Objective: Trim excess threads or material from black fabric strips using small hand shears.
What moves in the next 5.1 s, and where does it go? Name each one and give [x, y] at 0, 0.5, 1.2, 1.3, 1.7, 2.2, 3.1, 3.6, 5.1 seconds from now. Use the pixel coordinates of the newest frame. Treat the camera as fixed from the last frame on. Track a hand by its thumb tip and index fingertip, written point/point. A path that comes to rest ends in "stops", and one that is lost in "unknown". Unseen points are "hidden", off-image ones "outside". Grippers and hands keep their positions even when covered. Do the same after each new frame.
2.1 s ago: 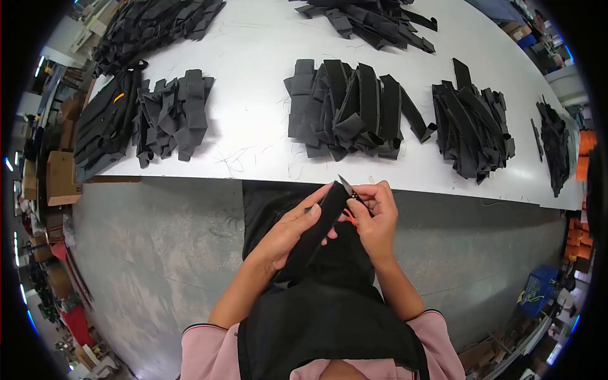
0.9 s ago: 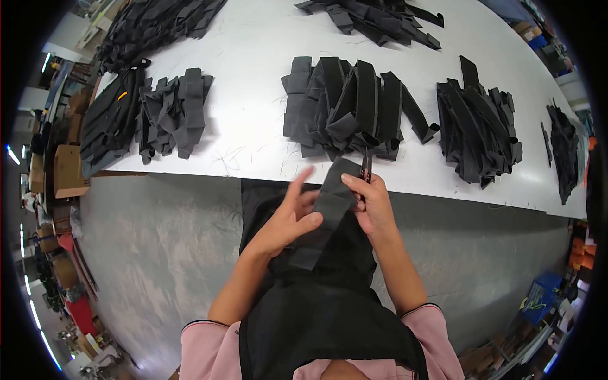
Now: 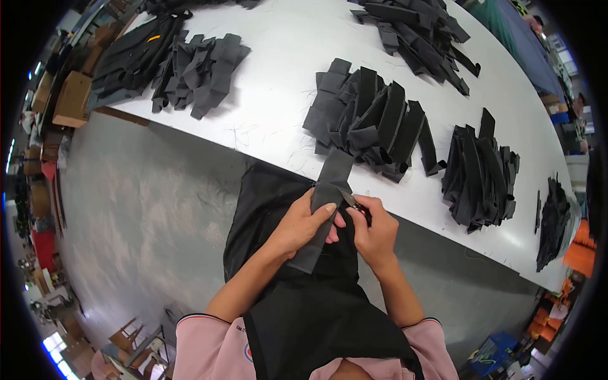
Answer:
small thread shears with red loop: [355, 203] [327, 195] [325, 194] [327, 191] [313, 225] [306, 204] [313, 222] [311, 213] [322, 210]
black fabric strip with loops: [323, 207] [314, 187] [295, 204] [294, 205] [296, 208] [290, 219] [297, 202] [289, 204] [288, 205]
left hand: [333, 202]/[337, 201] [314, 201]/[308, 189] [304, 203]/[306, 194] [301, 204]/[306, 195] [298, 206]/[299, 203] [297, 224]/[302, 219] [295, 219]/[291, 208] [294, 212]/[297, 201] [289, 204]/[297, 197]
right hand: [353, 208]/[359, 199] [326, 201]/[331, 189] [308, 198]/[318, 187] [307, 194]/[315, 189] [302, 227]/[302, 219] [299, 209]/[302, 196] [312, 228]/[313, 216] [308, 221]/[310, 208] [323, 216]/[328, 202]

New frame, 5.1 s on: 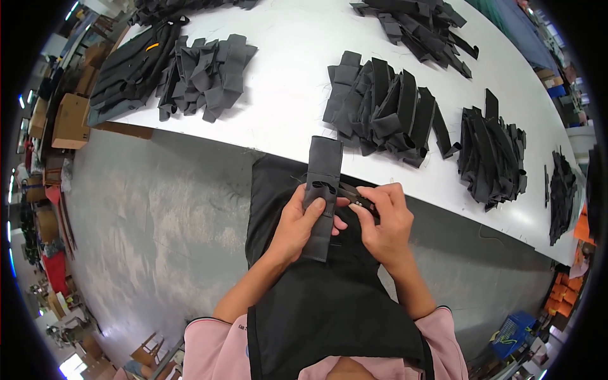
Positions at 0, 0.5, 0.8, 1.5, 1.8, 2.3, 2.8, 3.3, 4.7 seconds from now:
small thread shears with red loop: [357, 199] [360, 196] [361, 197] [343, 194] [344, 196] [348, 183] [343, 232] [333, 238] [335, 233]
black fabric strip with loops: [321, 198] [322, 198] [325, 199] [331, 198] [332, 198] [331, 198] [299, 171] stops
left hand: [323, 196]/[328, 189] [325, 199]/[329, 192] [326, 199]/[330, 192] [333, 208]/[329, 184] [335, 208]/[329, 183] [334, 199]/[331, 182] [294, 160]/[305, 160] stops
right hand: [358, 205]/[363, 190] [359, 198]/[363, 187] [359, 201]/[364, 189] [352, 204]/[345, 184] [351, 204]/[346, 186] [347, 187]/[346, 177] [345, 238]/[344, 224] [339, 242]/[339, 231] [327, 233]/[323, 226]

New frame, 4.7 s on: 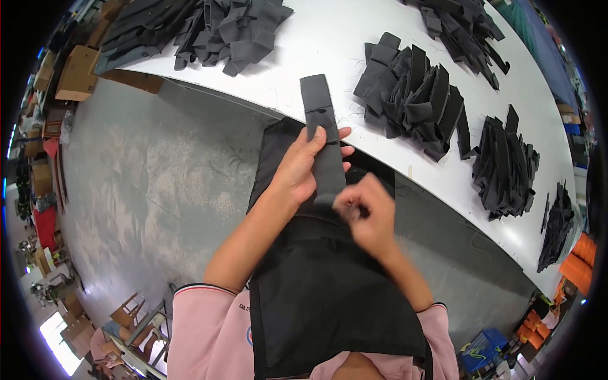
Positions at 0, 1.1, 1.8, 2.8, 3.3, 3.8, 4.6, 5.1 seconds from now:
small thread shears with red loop: [353, 211] [364, 202] [343, 201] [396, 158] [390, 191] [377, 206] [373, 207] [370, 204]
black fabric strip with loops: [324, 141] [332, 148] hidden [349, 192] [332, 208] [335, 208] stops
left hand: [322, 125]/[335, 127] [334, 132]/[338, 129] unknown
right hand: [344, 210]/[343, 201] [366, 208]/[372, 195] [347, 206]/[349, 194] [378, 149]/[375, 157] [371, 189]/[383, 174] [370, 213]/[380, 196] [369, 210]/[376, 198] [365, 208]/[372, 196]

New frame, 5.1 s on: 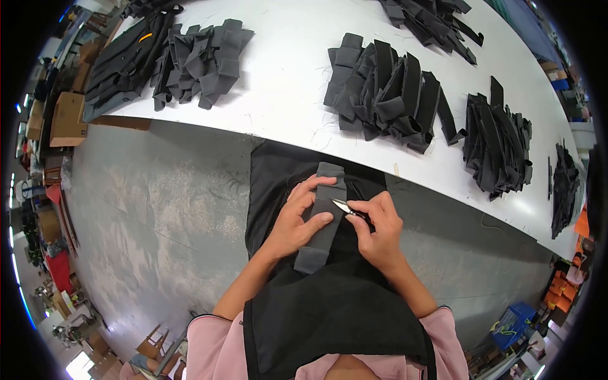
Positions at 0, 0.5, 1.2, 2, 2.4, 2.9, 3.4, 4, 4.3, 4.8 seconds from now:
small thread shears with red loop: [352, 212] [352, 235] [353, 200] [341, 201] [351, 198] [355, 202] [354, 203] [362, 196] [357, 203] [353, 180]
black fabric strip with loops: [321, 217] [307, 192] [324, 191] [318, 181] [320, 185] [326, 191] [329, 192] [327, 192] [331, 203] [323, 205]
left hand: [330, 218]/[330, 206] [304, 157]/[298, 179] [330, 206]/[315, 202] [328, 202]/[312, 202] [328, 200]/[316, 202] [327, 197]/[327, 190] [328, 200]/[329, 193] [328, 195]/[328, 194] [330, 196]/[333, 205] [324, 189]/[331, 188]
right hand: [350, 216]/[353, 204] [343, 238]/[345, 218] [334, 201]/[341, 205] [341, 205]/[345, 193] [349, 201]/[354, 189] [355, 208]/[360, 194] [353, 208]/[361, 196] [356, 205]/[364, 184] [333, 210]/[334, 193] [339, 183]/[340, 178]

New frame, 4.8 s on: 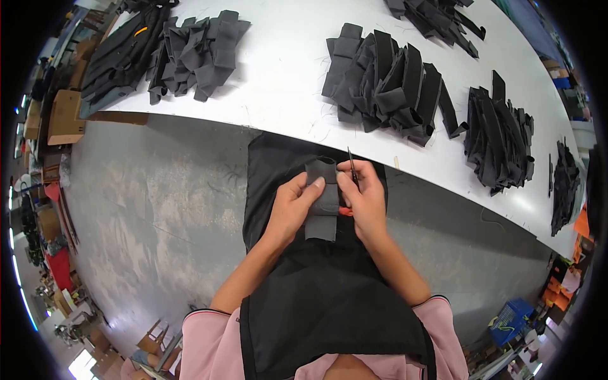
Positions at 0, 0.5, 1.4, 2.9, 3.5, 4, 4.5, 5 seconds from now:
small thread shears with red loop: [353, 173] [360, 210] [347, 214] [432, 138] [427, 103] [373, 157] [371, 158] [372, 177]
black fabric strip with loops: [322, 199] [321, 194] [326, 195] [253, 68] [218, 51] stops
black fabric strip with loops: hidden hidden hidden hidden [420, 83] [359, 131] [343, 168] [324, 190]
left hand: [324, 182]/[331, 181] [320, 176]/[326, 176] [323, 176]/[324, 190] [236, 104]/[247, 89] [337, 118]/[339, 86] [352, 158]/[345, 121] [330, 159]/[332, 153] [310, 147]/[321, 171]
right hand: [339, 176]/[340, 170] [354, 215]/[360, 199] [347, 222]/[353, 208] [420, 127]/[413, 127] [411, 103]/[420, 90] [361, 156]/[364, 135] [362, 170]/[356, 155] [352, 182]/[370, 156]

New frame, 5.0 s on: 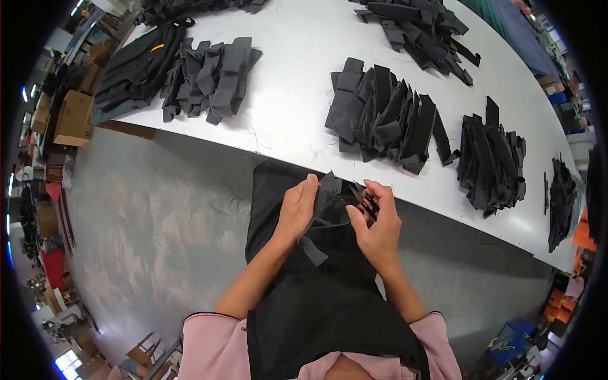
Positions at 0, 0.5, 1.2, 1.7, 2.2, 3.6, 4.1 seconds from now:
small thread shears with red loop: [367, 202] [365, 208] [355, 220] [353, 221] [338, 222] [335, 235] [364, 218]
black fabric strip with loops: [323, 215] [323, 222] [324, 229] [324, 232] [316, 240] [317, 250] [320, 242]
left hand: [312, 175]/[320, 197] [320, 176]/[327, 202] [328, 187]/[328, 213] [327, 187]/[329, 213] [327, 190]/[331, 223] [334, 199]/[336, 231] [329, 197]/[328, 223]
right hand: [348, 207]/[366, 184] [364, 216]/[353, 203] [360, 225]/[357, 210] [356, 228]/[356, 213] [354, 228]/[344, 220] [345, 241]/[340, 232] [357, 230]/[359, 216]

